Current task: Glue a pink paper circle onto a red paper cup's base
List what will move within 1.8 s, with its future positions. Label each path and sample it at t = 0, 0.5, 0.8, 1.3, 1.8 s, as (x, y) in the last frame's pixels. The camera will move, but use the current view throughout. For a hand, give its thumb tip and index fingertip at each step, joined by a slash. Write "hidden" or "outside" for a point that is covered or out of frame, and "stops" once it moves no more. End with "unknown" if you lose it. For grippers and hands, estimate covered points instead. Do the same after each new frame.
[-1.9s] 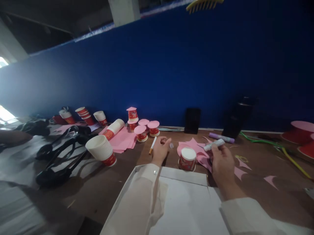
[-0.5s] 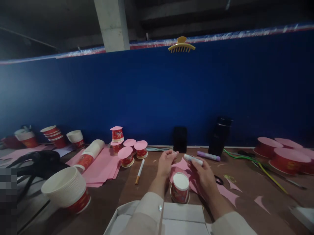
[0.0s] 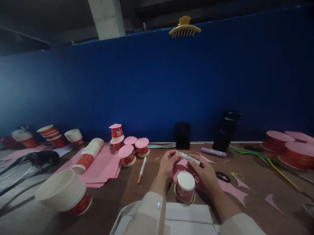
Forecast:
left hand: (181, 153)/(176, 152) (182, 154)/(178, 153) (183, 155)/(179, 155) (183, 156)/(180, 156) (167, 151)/(169, 153)

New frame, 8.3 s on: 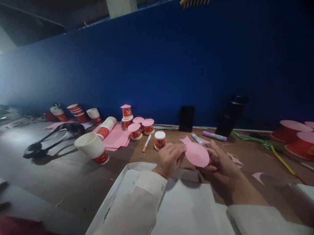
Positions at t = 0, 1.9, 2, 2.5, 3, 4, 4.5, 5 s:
red paper cup: (160, 140) (179, 156) (179, 155) (178, 157) (179, 157) stops
pink paper circle: (197, 155) (194, 141) (192, 141) (178, 142) (178, 146) (179, 146) (182, 147) (183, 148)
left hand: (183, 151)/(189, 150) (181, 142)/(177, 146) (182, 142)/(177, 147) (173, 138)/(168, 145) (171, 148)/(167, 151) (174, 148)/(170, 150) (176, 146)/(173, 149) (177, 146)/(173, 148)
right hand: (206, 141)/(198, 149) (199, 140)/(206, 144) (197, 139)/(204, 142) (195, 137)/(196, 140) unknown

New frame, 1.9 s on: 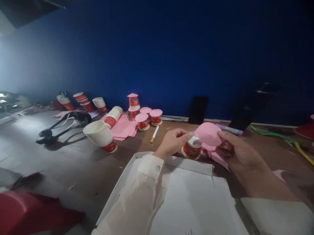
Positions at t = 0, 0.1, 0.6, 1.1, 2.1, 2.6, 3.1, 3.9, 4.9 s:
pink paper circle: (209, 134) (207, 133) (192, 134) (191, 138) (192, 138) (194, 140) stops
left hand: (196, 134)/(190, 138) (197, 134)/(190, 139) (187, 130)/(179, 136) (184, 140)/(177, 143) (186, 140)/(181, 143) (188, 138)/(183, 141) (189, 138)/(183, 140) (190, 134)/(186, 141) (192, 136)/(184, 140)
right hand: (215, 132)/(223, 138) (213, 131)/(221, 135) (211, 129)/(211, 132) unknown

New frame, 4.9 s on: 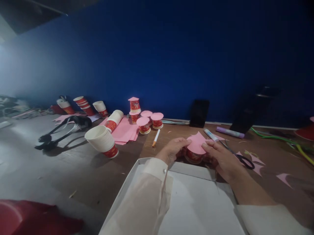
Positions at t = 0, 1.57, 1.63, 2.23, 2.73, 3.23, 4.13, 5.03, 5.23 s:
left hand: (194, 139)/(186, 144) (194, 140)/(187, 144) (194, 140)/(187, 144) (193, 141)/(187, 142) (187, 131)/(187, 130) (195, 140)/(199, 143) (193, 139)/(197, 142) (192, 141)/(197, 137) (192, 140)/(196, 137)
right hand: (199, 143)/(203, 143) (200, 143)/(201, 143) (200, 144)/(202, 143) (199, 144)/(201, 144) (207, 139)/(205, 134) (199, 143)/(196, 137) (198, 143)/(196, 138) (196, 145)/(196, 137) (196, 145)/(197, 137)

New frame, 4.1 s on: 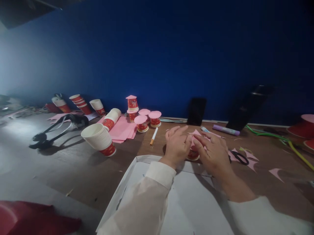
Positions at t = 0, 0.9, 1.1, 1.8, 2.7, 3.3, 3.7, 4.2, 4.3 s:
left hand: (190, 136)/(195, 139) (190, 138)/(194, 135) (190, 137)/(194, 135) (189, 138)/(192, 134) (185, 135)/(185, 128) stops
right hand: (195, 140)/(193, 135) (194, 142)/(194, 135) (194, 143)/(194, 134) (194, 143)/(200, 132) (207, 138)/(204, 129) (202, 140)/(202, 130) (202, 140)/(202, 129) (195, 143)/(201, 129) (195, 143)/(201, 129)

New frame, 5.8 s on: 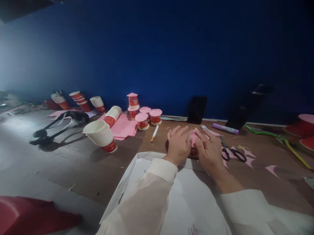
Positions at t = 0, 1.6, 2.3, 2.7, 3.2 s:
left hand: (189, 135)/(193, 131) (192, 136)/(194, 131) (190, 137)/(194, 131) (184, 131)/(179, 121) unknown
right hand: (197, 139)/(195, 131) (194, 139)/(194, 131) (193, 139)/(193, 131) (213, 137)/(221, 124) (207, 138)/(211, 126)

